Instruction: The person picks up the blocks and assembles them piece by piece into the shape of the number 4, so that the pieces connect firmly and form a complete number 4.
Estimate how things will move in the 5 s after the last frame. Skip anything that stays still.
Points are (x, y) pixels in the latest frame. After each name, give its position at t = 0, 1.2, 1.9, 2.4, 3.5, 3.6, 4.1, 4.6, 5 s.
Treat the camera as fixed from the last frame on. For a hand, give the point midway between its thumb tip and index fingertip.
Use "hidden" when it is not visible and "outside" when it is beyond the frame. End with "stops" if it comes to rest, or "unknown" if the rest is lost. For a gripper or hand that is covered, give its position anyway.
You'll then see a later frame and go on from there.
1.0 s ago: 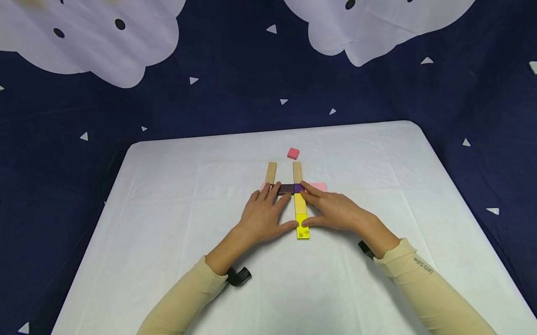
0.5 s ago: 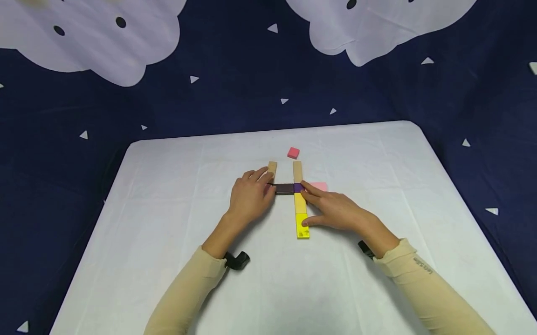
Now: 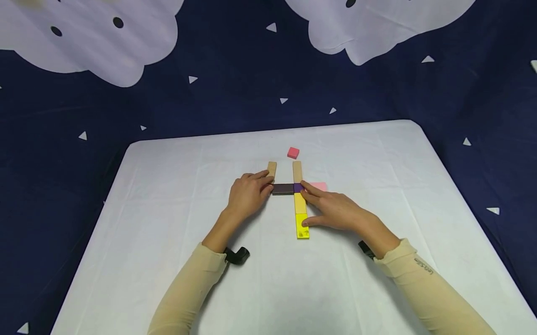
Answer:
right hand: (303, 209) (301, 204) (307, 177) (308, 158) (299, 150) (298, 151) (296, 153) stops

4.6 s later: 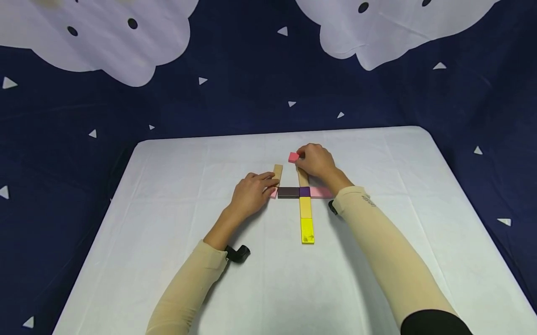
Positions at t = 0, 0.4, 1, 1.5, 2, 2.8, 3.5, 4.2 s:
small pink square block: (294, 157) (295, 157) (296, 158) (291, 157) (284, 159) (280, 160) stops
right hand: (299, 157) (299, 157) (301, 157) (296, 158) (288, 160) (285, 161) (285, 161) (282, 157)

